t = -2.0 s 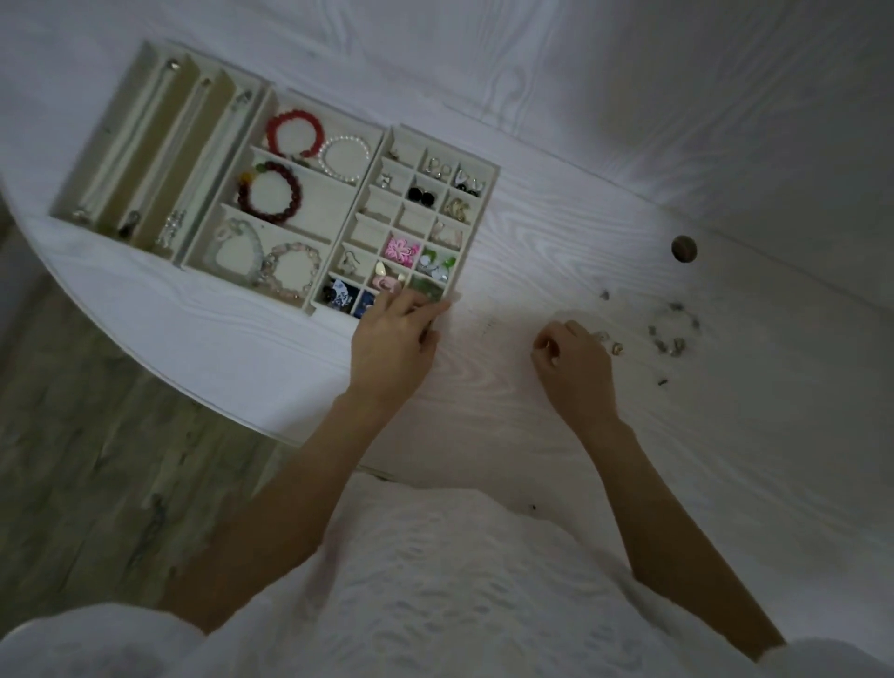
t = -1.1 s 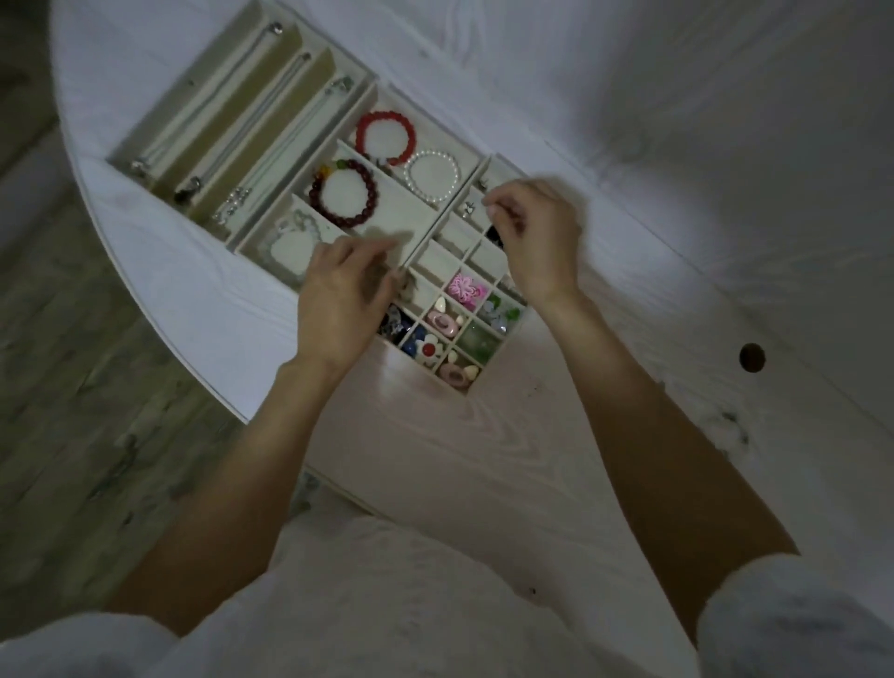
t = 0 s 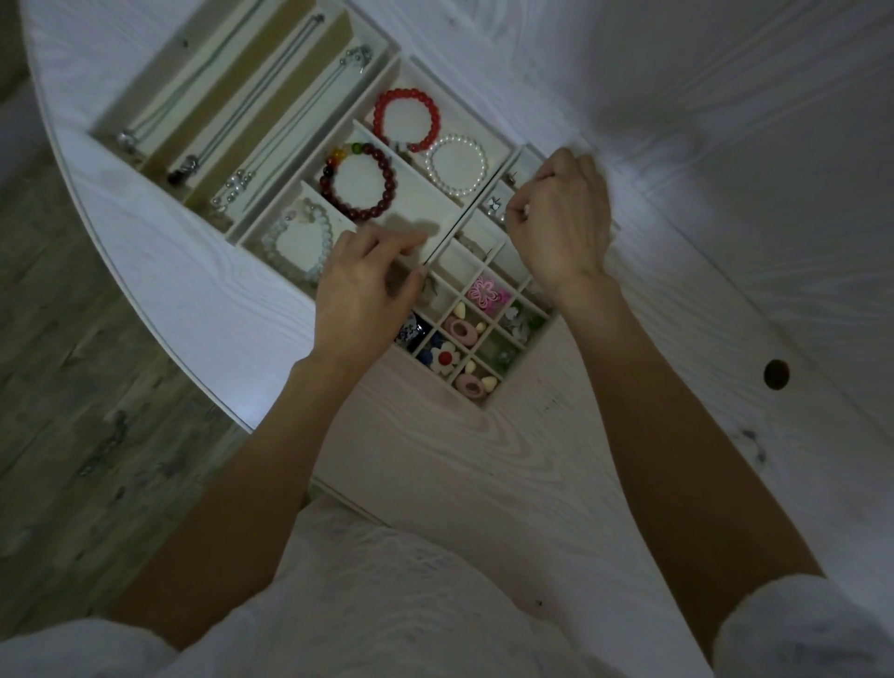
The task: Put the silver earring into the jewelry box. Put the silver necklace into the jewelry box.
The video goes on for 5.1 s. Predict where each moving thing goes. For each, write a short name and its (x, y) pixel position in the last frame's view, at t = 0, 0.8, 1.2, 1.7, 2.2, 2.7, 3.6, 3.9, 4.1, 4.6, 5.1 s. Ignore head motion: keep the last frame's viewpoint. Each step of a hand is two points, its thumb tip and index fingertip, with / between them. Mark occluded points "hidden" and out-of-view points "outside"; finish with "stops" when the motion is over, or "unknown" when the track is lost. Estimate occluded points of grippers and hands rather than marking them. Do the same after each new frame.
silver chain necklace: (660, 453) (660, 453) (660, 453) (660, 453) (660, 453) (628, 446) (719, 466) (704, 435) (627, 360) (357, 216) (238, 93)
left hand: (414, 269)/(412, 239) (419, 266)/(419, 242) (425, 270)/(423, 241) (423, 269)/(421, 243) (519, 368)/(512, 332) (500, 380)/(521, 349) (563, 384)/(573, 359) (686, 433)/(721, 406) (586, 359)/(592, 381) (261, 255)/(256, 247) (161, 188)/(158, 182)
right hand: (520, 193)/(517, 198) (528, 202)/(521, 203) (537, 200)/(527, 199) (530, 193)/(527, 191) (666, 454)/(678, 438) (628, 474)/(636, 465) (743, 464)/(752, 473) (747, 418)/(738, 408) (666, 362)/(658, 352) (446, 179)/(438, 170) (302, 3)/outside

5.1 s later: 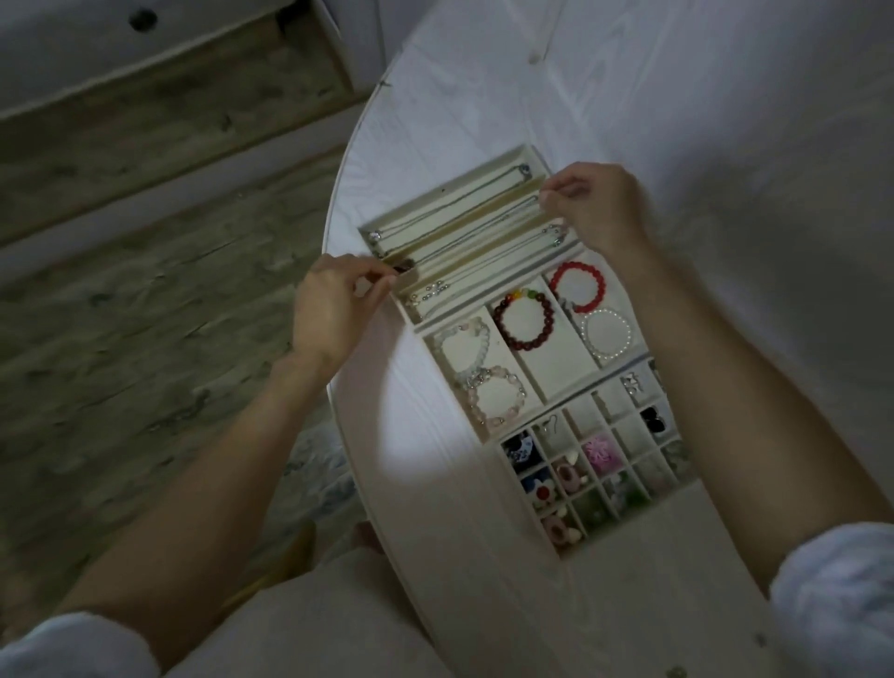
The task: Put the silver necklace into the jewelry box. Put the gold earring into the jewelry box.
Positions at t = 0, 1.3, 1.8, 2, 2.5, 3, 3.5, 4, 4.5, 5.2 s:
silver chain necklace: (469, 235) (474, 238) (481, 255) stops
gold earring: (676, 672) hidden hidden hidden hidden (698, 642) (683, 621) (667, 601) (643, 440) (628, 430)
left hand: (390, 280)/(388, 274) (395, 259)/(395, 261) (518, 402)/(517, 389) (567, 517)/(564, 479) (577, 527)/(598, 506) (583, 529)/(602, 509) (588, 531)/(598, 519) (590, 528)/(604, 517) (513, 437)/(523, 409) (506, 429)/(518, 415)
right hand: (540, 195)/(542, 189) (553, 197)/(557, 195) (665, 420)/(658, 400) (704, 620)/(697, 595) (673, 637)/(691, 624) (710, 649)/(744, 638) (693, 642)/(691, 631) (675, 609)/(662, 602) (648, 449)/(640, 438) (635, 429)/(638, 426)

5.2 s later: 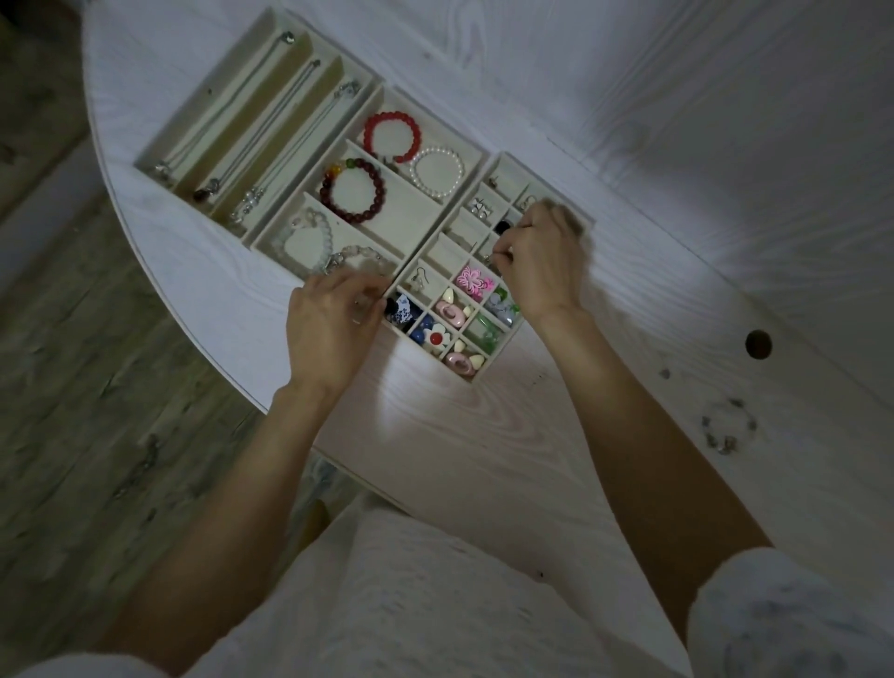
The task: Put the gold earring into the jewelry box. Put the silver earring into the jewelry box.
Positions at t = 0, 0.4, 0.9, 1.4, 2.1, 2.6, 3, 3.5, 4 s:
silver loop earring: (665, 431) (665, 431) (665, 431) hidden hidden hidden (553, 333) (429, 259) (452, 265)
left hand: (378, 300)/(385, 282) (378, 300)/(383, 283) (378, 304)/(385, 282) (499, 354)/(494, 322) (493, 353)/(512, 325) (494, 355)/(514, 327) (418, 300)/(421, 289) (388, 293)/(383, 280) (388, 294)/(383, 281)
right hand: (495, 248)/(501, 245) (498, 251)/(499, 252) (487, 251)/(496, 244) (633, 376)/(631, 366) (612, 414)/(620, 396) (615, 410)/(612, 409) (555, 335)/(555, 333) (432, 256)/(433, 254) (462, 259)/(461, 259)

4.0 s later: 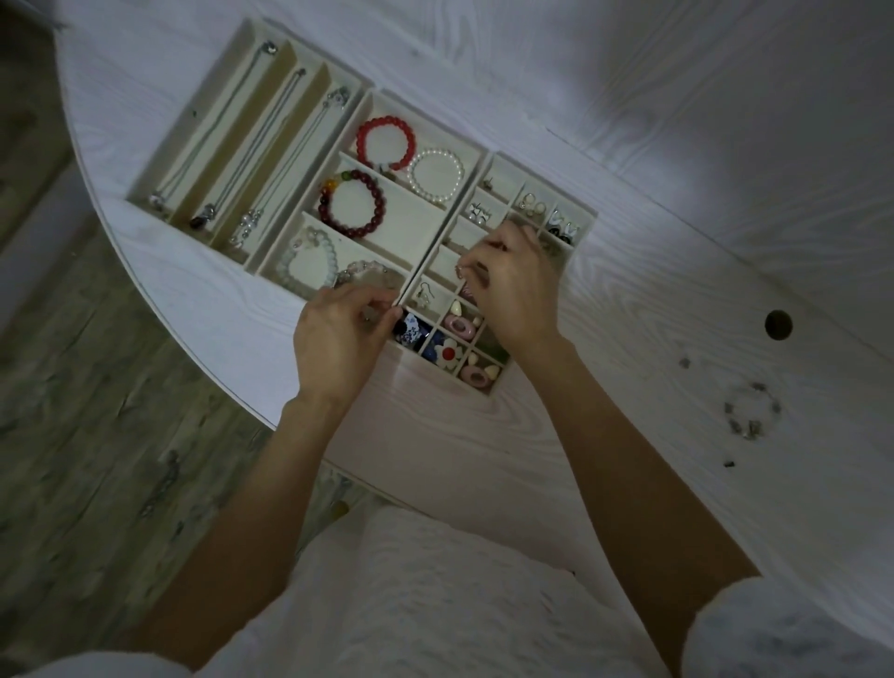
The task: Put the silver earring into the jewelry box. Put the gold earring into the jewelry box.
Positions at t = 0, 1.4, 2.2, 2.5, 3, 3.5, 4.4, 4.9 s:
silver loop earring: (460, 273) hidden (439, 273) stops
gold earring: hidden hidden hidden hidden hidden (684, 496) (628, 417) (598, 364)
left hand: (397, 309)/(391, 296) (395, 309)/(391, 299) (394, 309)/(391, 299) (394, 308)/(391, 298) (426, 324)/(420, 306) (499, 399)/(518, 370) (481, 398)/(503, 376) (451, 324)/(461, 300)
right hand: (469, 266)/(468, 266) (448, 256)/(448, 258) (471, 264)/(464, 262) (450, 258)/(449, 259) (500, 287)/(502, 285) (685, 503)/(712, 492) (619, 420)/(615, 406) (587, 369)/(586, 363)

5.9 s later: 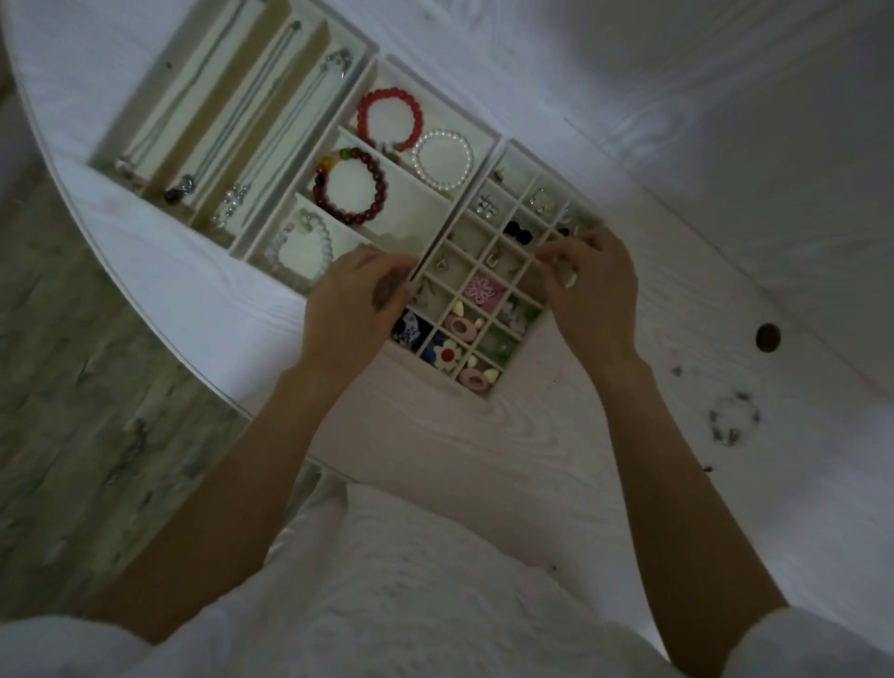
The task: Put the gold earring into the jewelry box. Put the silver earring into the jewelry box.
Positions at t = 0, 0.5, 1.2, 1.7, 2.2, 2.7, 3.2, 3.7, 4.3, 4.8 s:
small dark silver stud earring: (708, 468) (708, 468) (708, 468) (708, 468) (708, 468) (708, 468) (708, 468) (657, 408) (577, 316) (517, 173)
left hand: (409, 281)/(409, 260) (409, 282)/(411, 257) (406, 283)/(413, 259) (404, 282)/(412, 258) (408, 281)/(413, 258) (406, 281)/(413, 258) (519, 377)/(523, 331) (502, 370)/(520, 340) (424, 287)/(419, 260) (413, 280)/(416, 254)
right hand: (545, 262)/(537, 249) (522, 270)/(514, 264) (527, 272)/(516, 273) (531, 299)/(518, 283) (536, 285)/(510, 267) (532, 304)/(512, 281) (705, 465)/(721, 451) (576, 423)/(579, 406) (582, 322)/(578, 310) (519, 178)/(514, 174)

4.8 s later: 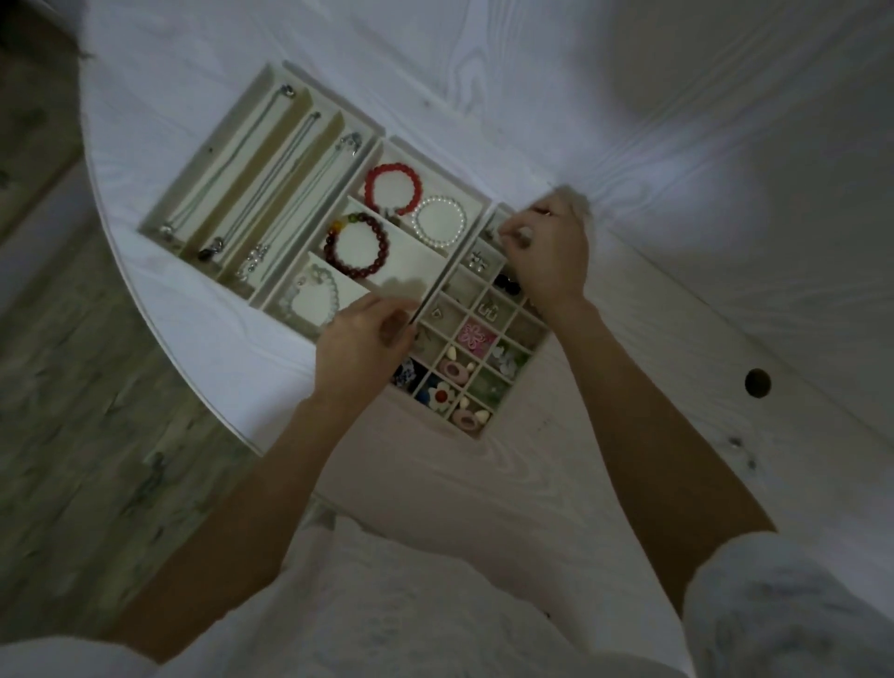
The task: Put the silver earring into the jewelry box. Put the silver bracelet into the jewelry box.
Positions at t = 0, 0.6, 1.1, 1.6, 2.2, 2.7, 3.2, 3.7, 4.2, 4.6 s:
silver charm bracelet: (739, 453) (739, 453) (739, 453) (739, 453) (739, 453) (632, 494) (415, 361) (399, 275) (393, 275) (406, 273)
left hand: (410, 327)/(413, 304) (411, 323)/(415, 302) (410, 324)/(413, 303) (405, 334)/(414, 303) (507, 420)/(517, 385) (517, 428)/(535, 389) (394, 372)/(393, 343) (342, 270)/(360, 256) (366, 280)/(366, 281) (409, 312)/(404, 311)
right hand: (506, 236)/(502, 233) (508, 226)/(508, 228) (518, 231)/(510, 236) (533, 253)/(527, 230) (698, 458)/(704, 437) (637, 499)/(630, 498) (438, 344)/(433, 334) (443, 244)/(429, 230) (414, 298)/(428, 305) (470, 327)/(461, 301)

